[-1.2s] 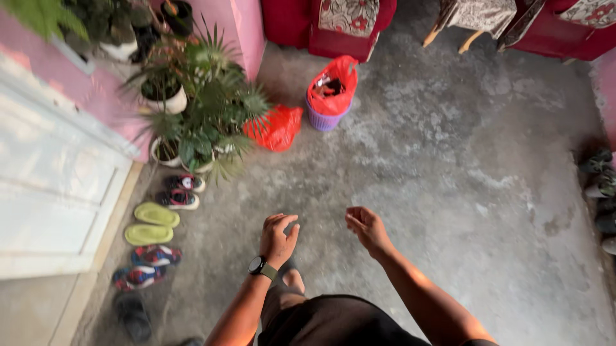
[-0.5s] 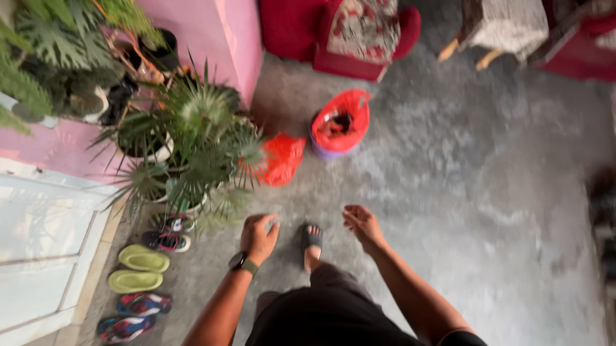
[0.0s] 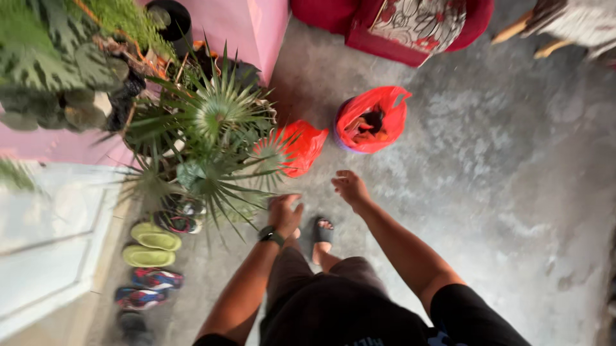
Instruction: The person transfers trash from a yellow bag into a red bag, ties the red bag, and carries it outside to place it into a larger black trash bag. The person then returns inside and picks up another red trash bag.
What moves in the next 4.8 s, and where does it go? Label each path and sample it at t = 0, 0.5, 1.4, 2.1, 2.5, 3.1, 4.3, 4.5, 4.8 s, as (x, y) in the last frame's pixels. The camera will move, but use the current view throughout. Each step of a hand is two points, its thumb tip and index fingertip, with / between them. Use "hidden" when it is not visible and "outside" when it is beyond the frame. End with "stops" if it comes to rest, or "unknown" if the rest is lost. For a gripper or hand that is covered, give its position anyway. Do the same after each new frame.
crumpled red plastic bag: (295, 148) (295, 148) (295, 148) (296, 152) (323, 198) (309, 201) (340, 175) (363, 167) (403, 153)
purple trash basket lined with a red bag: (371, 121) (371, 121) (371, 121) (371, 121) (371, 121) (371, 125) (452, 151) (491, 173) (540, 190)
left hand: (303, 207)/(300, 197) (299, 180)/(297, 170) (311, 165)/(304, 155) (312, 162)/(298, 147) (318, 180)/(312, 180) (308, 190)/(301, 190) (348, 167)/(341, 166) (379, 157)/(375, 154) (422, 149)/(421, 145)
right hand: (334, 182)/(336, 175) (321, 171)/(331, 168) (308, 155)/(316, 147) (315, 163)/(315, 164) (346, 176)/(342, 178) (372, 155)/(365, 157) (419, 176)/(419, 173) (451, 193)/(450, 190) (483, 205)/(481, 204)

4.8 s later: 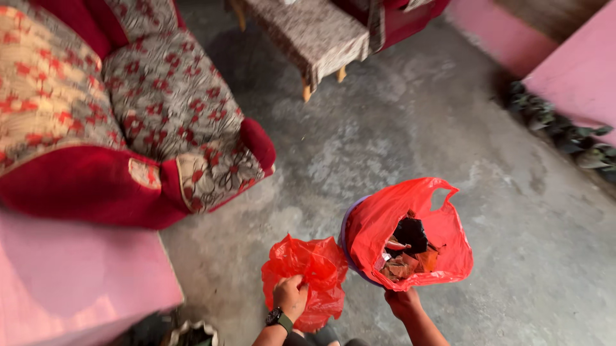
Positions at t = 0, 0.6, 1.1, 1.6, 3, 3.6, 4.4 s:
crumpled red plastic bag: (307, 279) (313, 192) (313, 140) (327, 87) (345, 7) (355, 9) outside
purple trash basket lined with a red bag: (406, 235) (420, 189) (414, 140) (418, 75) outside (431, 1) (426, 3)
left hand: (306, 284)/(303, 280) (305, 194)/(304, 190) (306, 139)/(307, 133) (322, 88)/(323, 85) (346, 5)/(348, 5) (355, 3)/(357, 3) outside
right hand: (394, 269)/(393, 266) (394, 222)/(396, 218) (391, 183)/(393, 181) (398, 124)/(400, 123) (401, 49)/(402, 47) stops

